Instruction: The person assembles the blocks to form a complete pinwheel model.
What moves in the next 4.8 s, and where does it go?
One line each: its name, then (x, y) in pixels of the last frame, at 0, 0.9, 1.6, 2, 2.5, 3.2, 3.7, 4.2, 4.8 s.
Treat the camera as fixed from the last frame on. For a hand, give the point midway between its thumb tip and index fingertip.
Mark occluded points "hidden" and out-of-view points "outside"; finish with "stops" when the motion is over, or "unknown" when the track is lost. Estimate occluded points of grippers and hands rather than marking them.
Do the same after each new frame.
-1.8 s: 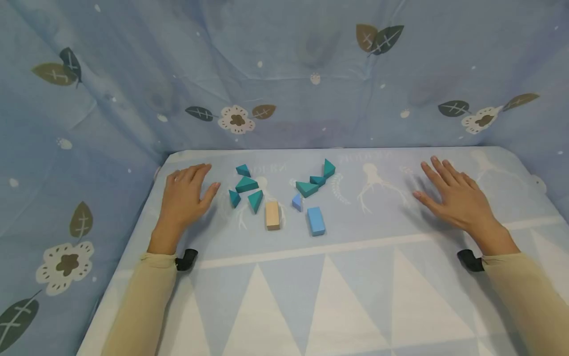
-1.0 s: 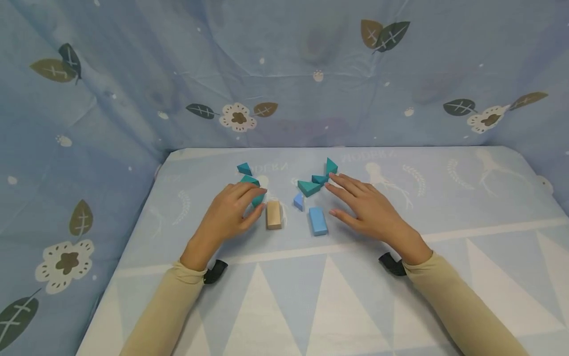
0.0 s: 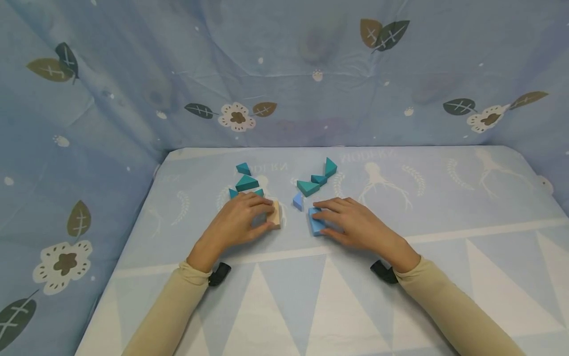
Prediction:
blue rectangular block: (317, 222) (314, 224) (305, 232) (303, 232) (294, 236) (288, 238) (286, 238) stops
right hand: (315, 227) (313, 230) (305, 238) (305, 245) (298, 253) (293, 258) (292, 259) stops

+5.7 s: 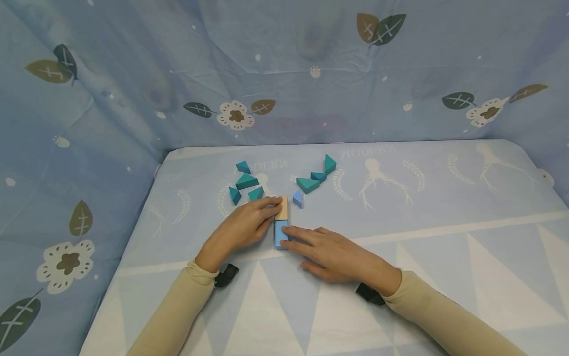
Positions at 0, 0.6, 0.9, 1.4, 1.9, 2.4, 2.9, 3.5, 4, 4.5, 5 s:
small light blue triangular block: (298, 199) (298, 199) (298, 199) (298, 199) (298, 199) (298, 199) (298, 199) (296, 200) (293, 193) stops
right hand: (288, 257) (288, 256) (288, 256) (288, 256) (288, 255) (296, 243) (298, 209) (292, 201) stops

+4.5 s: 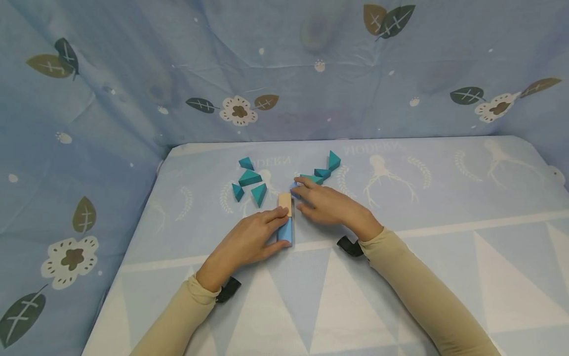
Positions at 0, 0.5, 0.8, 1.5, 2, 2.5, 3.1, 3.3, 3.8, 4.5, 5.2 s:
small light blue triangular block: (295, 187) (294, 187) (292, 186) (288, 187) (285, 187) stops

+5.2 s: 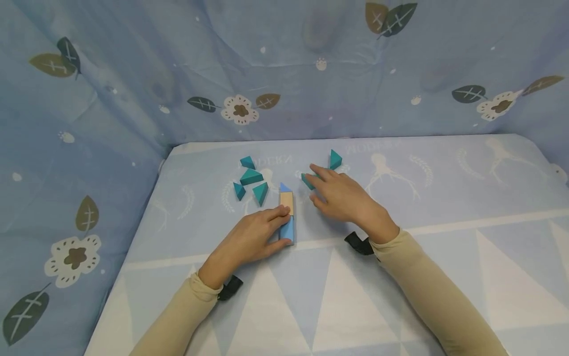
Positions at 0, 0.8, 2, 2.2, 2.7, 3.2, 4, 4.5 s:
large teal triangular block: (309, 180) (310, 180) (302, 180) (300, 180) (297, 182) (296, 181) (293, 184) (292, 185)
right hand: (304, 186) (310, 190) (302, 192) (300, 192) (298, 191) (298, 192) stops

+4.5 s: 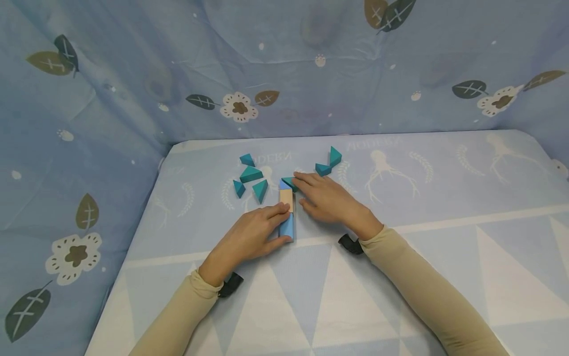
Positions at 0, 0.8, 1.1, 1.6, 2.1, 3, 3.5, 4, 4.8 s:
small teal triangular block: (324, 169) (324, 169) (324, 169) (324, 169) (324, 169) (324, 169) (320, 167) (309, 171) (305, 172)
right hand: (293, 191) (292, 195) (291, 194) (290, 196) (289, 196) (315, 177) (314, 178) (305, 181) (303, 182)

